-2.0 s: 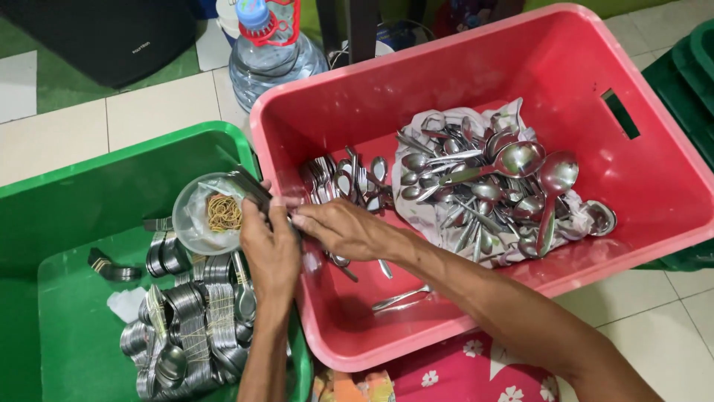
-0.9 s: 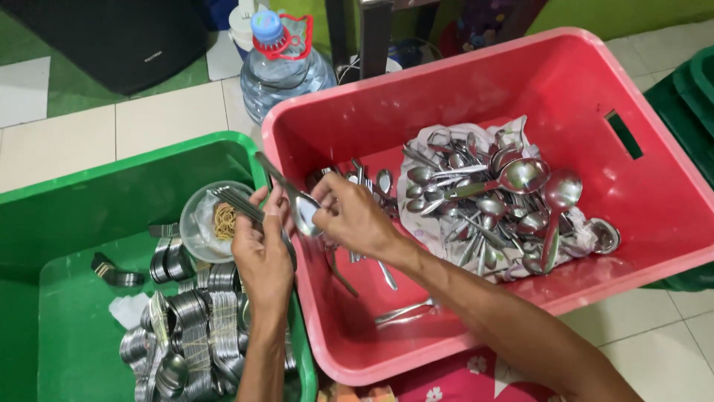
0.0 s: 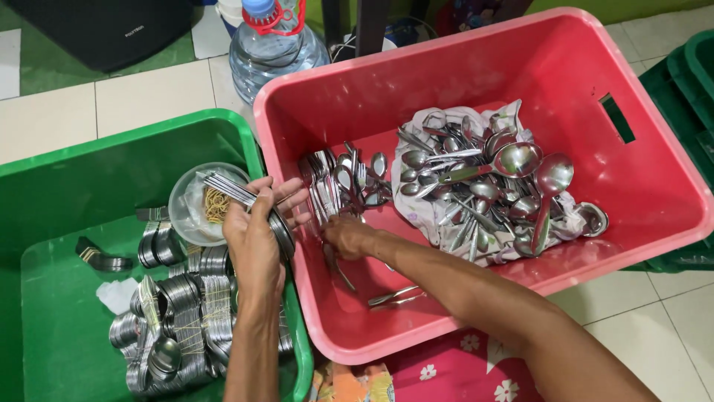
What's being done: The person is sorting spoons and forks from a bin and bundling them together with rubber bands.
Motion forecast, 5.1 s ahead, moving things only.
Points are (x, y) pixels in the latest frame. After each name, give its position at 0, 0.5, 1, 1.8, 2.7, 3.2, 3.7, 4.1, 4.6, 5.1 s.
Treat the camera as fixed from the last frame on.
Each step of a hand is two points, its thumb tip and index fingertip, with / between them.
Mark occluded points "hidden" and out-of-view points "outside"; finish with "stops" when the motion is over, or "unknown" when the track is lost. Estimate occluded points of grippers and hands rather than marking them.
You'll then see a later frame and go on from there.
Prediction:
stack of steel spoons: (254, 208) (244, 206) (244, 208) (276, 190) (287, 211) (277, 209) (308, 203) (275, 211) (279, 203) (307, 200)
steel spoon: (337, 266) (320, 158) hidden hidden hidden hidden hidden hidden hidden hidden
steel spoon: hidden hidden hidden hidden (347, 194) (347, 232) (335, 229) hidden hidden hidden
left hand: (264, 192)/(267, 182) (254, 189)/(251, 175) (238, 187)/(246, 181) (296, 190)/(296, 172) (295, 192)/(311, 189) (291, 194)/(303, 185) (324, 208)/(323, 203) (279, 190)/(292, 189) (299, 195)/(303, 183) (324, 204)/(325, 198)
right hand: (338, 254)/(329, 248) (355, 160)/(352, 152) (311, 167)/(308, 195) (359, 151)/(357, 151) (352, 225)/(344, 208) (345, 216)/(350, 221) (319, 171)/(318, 183) (349, 205)/(346, 199) (340, 200)/(343, 200) (321, 171)/(321, 177)

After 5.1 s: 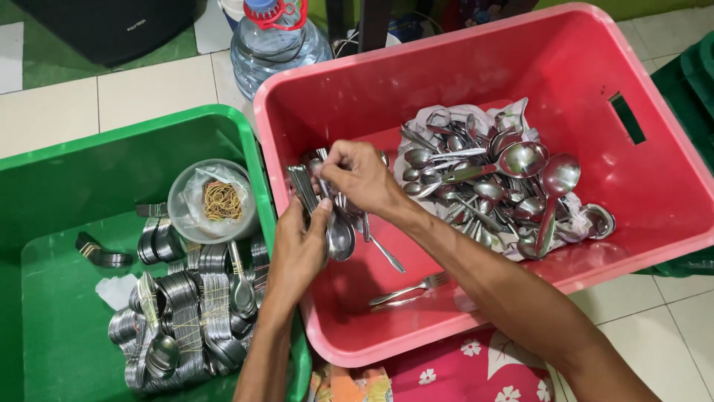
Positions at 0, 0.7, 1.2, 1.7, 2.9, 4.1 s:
stack of steel spoons: (306, 201) (286, 229) (282, 200) (312, 196) (283, 204) (253, 205)
steel spoon: hidden (360, 199) (334, 206) (328, 185) hidden hidden
left hand: (323, 205)/(324, 199) (283, 200)/(300, 189) (310, 202)/(311, 187) (332, 207)/(316, 193) (297, 196)/(309, 188) (261, 188)/(279, 201)
right hand: (319, 172)/(320, 178) (366, 206)/(374, 209) (347, 155)/(342, 164) (329, 164)/(331, 179) (356, 212)/(359, 195) (348, 153)/(347, 154)

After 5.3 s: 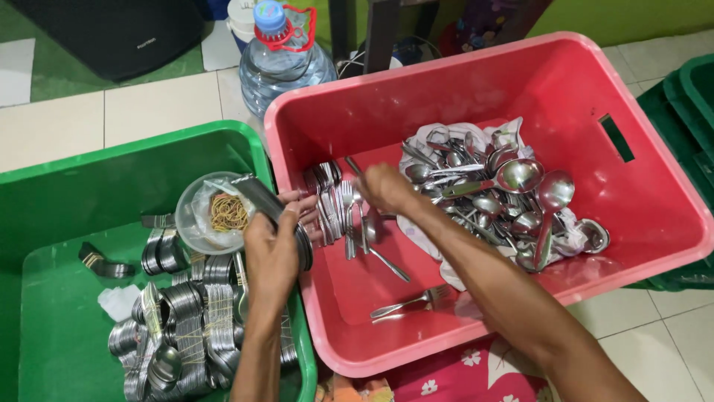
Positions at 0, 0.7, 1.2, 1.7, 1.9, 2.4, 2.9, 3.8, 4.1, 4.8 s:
stack of steel spoons: (274, 212) (283, 222) (286, 225) (272, 214) (276, 214) (280, 215) (279, 214) (263, 207) (265, 222) (265, 215)
left hand: (291, 204)/(297, 195) (292, 201)/(301, 192) (294, 202)/(310, 196) (288, 204)/(298, 194) (290, 205)/(300, 198) (297, 206)/(307, 202) (295, 205)/(305, 201) (280, 197)/(283, 183) (257, 195)/(273, 192) (283, 202)/(290, 191)
right hand: (355, 188)/(368, 198) (364, 212)/(363, 208) (340, 209)/(342, 223) (346, 207)/(353, 209) (361, 239)/(369, 233) (348, 249)/(352, 241) (359, 264)/(362, 252) (305, 215)/(304, 214) (333, 173)/(318, 196) (333, 216)/(339, 218)

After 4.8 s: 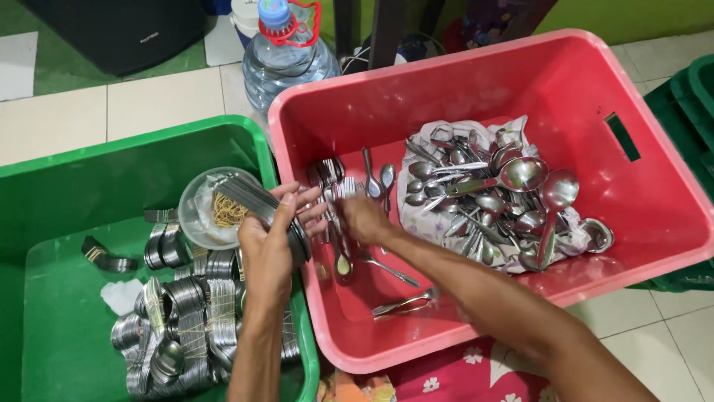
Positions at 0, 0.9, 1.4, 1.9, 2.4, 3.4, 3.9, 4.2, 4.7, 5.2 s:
stack of steel spoons: (268, 210) (265, 224) (262, 220) (261, 216) (255, 213) (251, 223) (254, 220) (255, 217) (263, 199) (306, 206)
steel spoon: (387, 182) (387, 182) (387, 182) (387, 182) (387, 182) (387, 182) (387, 182) (382, 190) (333, 160) hidden
steel spoon: (341, 257) (341, 257) (341, 257) (338, 253) (342, 173) hidden hidden hidden hidden hidden
left hand: (286, 197)/(294, 187) (259, 190)/(279, 187) (270, 199)/(283, 192) (269, 194)/(281, 189) (265, 192)/(277, 185) (254, 198)/(260, 191) (258, 198)/(263, 191) (260, 197)/(266, 190) (288, 193)/(290, 179) (321, 207)/(322, 228)
right hand: (335, 213)/(341, 215) (336, 265)/(354, 271) (343, 260)/(345, 251) (341, 258)/(345, 239) (342, 198)/(344, 186) (390, 179)/(395, 202) (376, 212)/(386, 219) (382, 213)/(388, 218) (358, 137)/(349, 139) (332, 164)/(321, 180)

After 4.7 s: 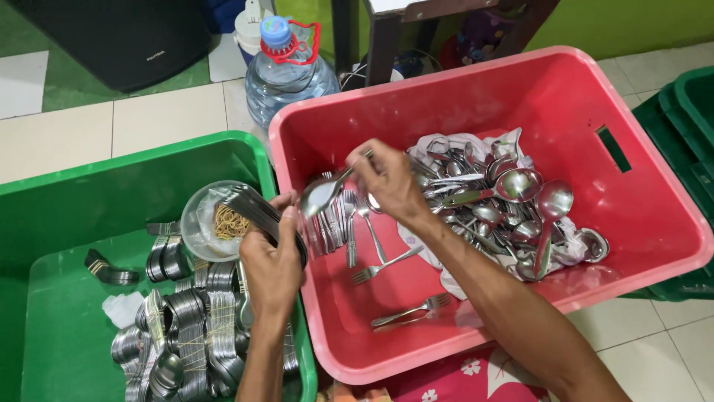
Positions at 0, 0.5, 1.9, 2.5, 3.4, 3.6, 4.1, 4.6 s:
stack of steel spoons: (266, 219) (306, 225) (267, 226) (280, 226) (377, 270) (378, 273) (357, 254) (353, 255)
left hand: (290, 213)/(292, 199) (321, 226)/(322, 246) (274, 204)/(286, 195) (282, 200)/(289, 196) (389, 282)/(383, 297) (396, 289)/(390, 309) (379, 266)/(377, 282) (368, 257)/(371, 273)
right hand: (356, 159)/(347, 161) (332, 184)/(320, 199) (379, 168)/(364, 162) (333, 232)/(328, 249) (384, 172)/(372, 226) (393, 169)/(392, 223) (367, 243)/(360, 213) (377, 227)/(363, 207)

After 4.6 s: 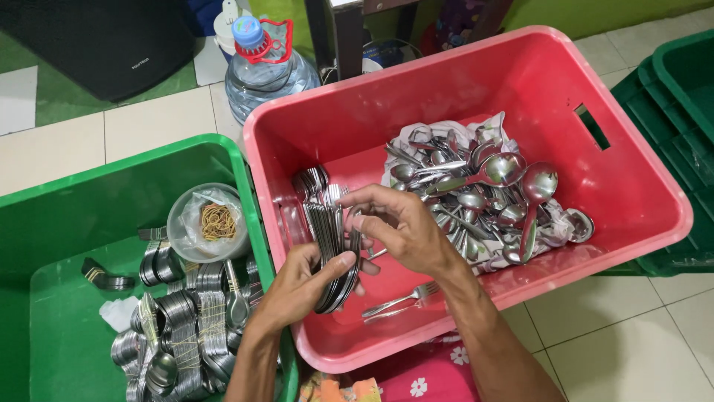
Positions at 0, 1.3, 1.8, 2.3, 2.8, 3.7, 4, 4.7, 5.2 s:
stack of steel spoons: (334, 252) (331, 247) (323, 243) (312, 237) (344, 251) (329, 244) (340, 251) (337, 252) (342, 256)
left hand: (349, 253)/(355, 269) (338, 235)/(350, 255) (329, 236)/(336, 259) (335, 233)/(343, 236) (360, 260)/(360, 273) (347, 265)/(355, 272) (357, 268)/(357, 274) (354, 276)/(365, 271) (360, 280)/(369, 285)
right hand: (354, 223)/(339, 205) (340, 215)/(346, 206) (344, 208)/(330, 197) (381, 184)/(363, 172) (335, 197)/(328, 199) (352, 225)/(345, 195) (351, 222)/(343, 207) (360, 229)/(350, 209) (359, 234)/(351, 216)

